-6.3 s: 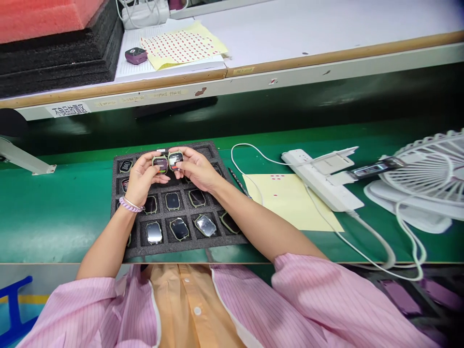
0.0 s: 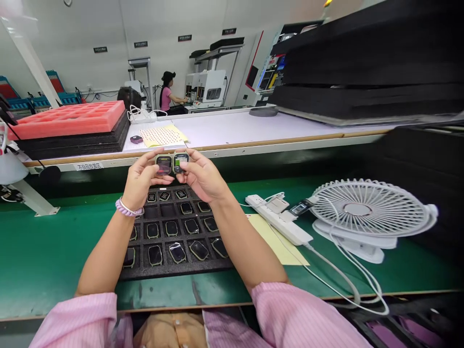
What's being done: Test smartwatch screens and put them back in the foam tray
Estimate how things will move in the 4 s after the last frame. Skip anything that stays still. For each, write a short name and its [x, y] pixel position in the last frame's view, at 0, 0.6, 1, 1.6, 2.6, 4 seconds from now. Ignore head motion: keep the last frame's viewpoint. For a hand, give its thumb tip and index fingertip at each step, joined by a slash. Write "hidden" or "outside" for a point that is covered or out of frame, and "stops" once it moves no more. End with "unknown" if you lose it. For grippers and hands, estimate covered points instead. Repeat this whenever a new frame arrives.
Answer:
green-cased smartwatch: [164, 164] [153, 102] [149, 98] [141, 111] [149, 130] [122, 169]
green-cased smartwatch: [181, 162] [181, 101] [177, 96] [176, 110] [174, 127] [206, 161]
left hand: [160, 167]/[163, 150] [154, 109]/[150, 80] [167, 114]/[147, 71] [160, 120]/[139, 87] [158, 131]/[149, 112] [101, 171]/[111, 151]
right hand: [176, 164]/[177, 153] [186, 78]/[172, 84] [173, 113]/[166, 77] [176, 127]/[167, 92] [170, 128]/[165, 113] [230, 153]/[204, 148]

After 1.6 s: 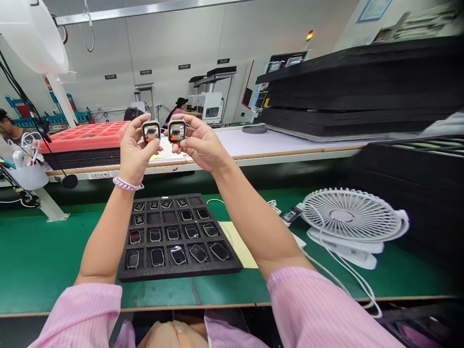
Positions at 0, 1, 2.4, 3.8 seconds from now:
green-cased smartwatch: [151, 132] [156, 146] [134, 175] [163, 188]
green-cased smartwatch: [177, 131] [175, 143] [200, 170] [179, 187]
left hand: [165, 139]/[149, 116] [163, 147]/[156, 133] [120, 175]/[127, 161] [169, 186]/[164, 179]
right hand: [176, 144]/[169, 119] [172, 145]/[169, 133] [216, 163]/[198, 160] [176, 185]/[177, 179]

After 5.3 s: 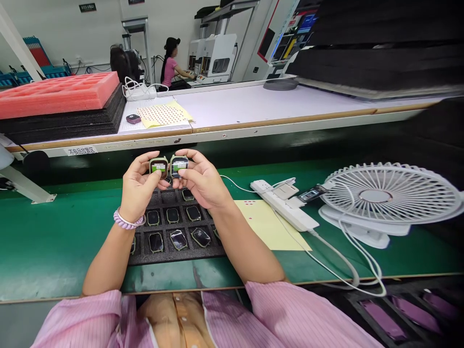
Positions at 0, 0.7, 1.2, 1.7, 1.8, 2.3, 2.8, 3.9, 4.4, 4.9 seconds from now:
right hand: [176, 171]/[177, 155] [178, 170]/[177, 155] [181, 159]/[177, 157] [175, 175]/[176, 151] [175, 175]/[176, 151] [182, 158]/[179, 158] [173, 175]/[177, 154] [174, 179]/[181, 156] [177, 175]/[180, 156] [175, 170]/[181, 159]

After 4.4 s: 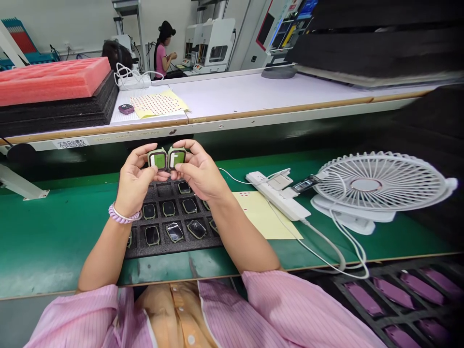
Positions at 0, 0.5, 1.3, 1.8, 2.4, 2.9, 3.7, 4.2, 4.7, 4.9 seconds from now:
green-cased smartwatch: [157, 160] [156, 162] [158, 160] [152, 162] [148, 190] stops
green-cased smartwatch: [177, 159] [177, 161] [180, 159] [173, 159] [162, 189] stops
green-cased smartwatch: [184, 188] [184, 188] [184, 188] [184, 188] [184, 188] [184, 188] [153, 161] [150, 161] [147, 162] [145, 162]
green-cased smartwatch: hidden hidden hidden hidden [202, 185] [202, 185] [176, 160] [165, 153] [169, 154] [165, 159]
left hand: [161, 168]/[156, 147] [165, 162]/[156, 149] [161, 164]/[157, 144] [163, 173]/[151, 149] [150, 197]/[149, 186] [177, 186]/[173, 186] [168, 166]/[159, 158] unknown
right hand: [172, 167]/[175, 148] [169, 162]/[176, 151] [171, 159]/[178, 147] [178, 164]/[173, 146] [163, 196]/[157, 183] [200, 181]/[205, 180] [173, 155]/[171, 154] [162, 157]/[158, 142] [168, 158]/[160, 143] [166, 160]/[161, 144]

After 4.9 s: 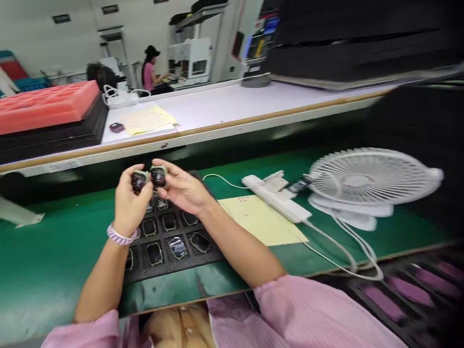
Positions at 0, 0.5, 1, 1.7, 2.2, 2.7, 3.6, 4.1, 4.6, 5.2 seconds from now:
green-cased smartwatch: [139, 181] [136, 181] [137, 181] [136, 182] [137, 181] [137, 180] [146, 178] stops
left hand: [153, 182]/[144, 166] [148, 182]/[142, 168] [151, 183]/[144, 168] [149, 183]/[142, 167] [150, 181]/[142, 167] [149, 182]/[142, 167] [146, 172]/[145, 162] [152, 183]/[147, 169] stops
right hand: [160, 177]/[154, 161] [160, 177]/[154, 163] [158, 177]/[154, 164] [159, 175]/[156, 164] [161, 179]/[156, 166] [163, 181]/[156, 166] [167, 176]/[163, 164] stops

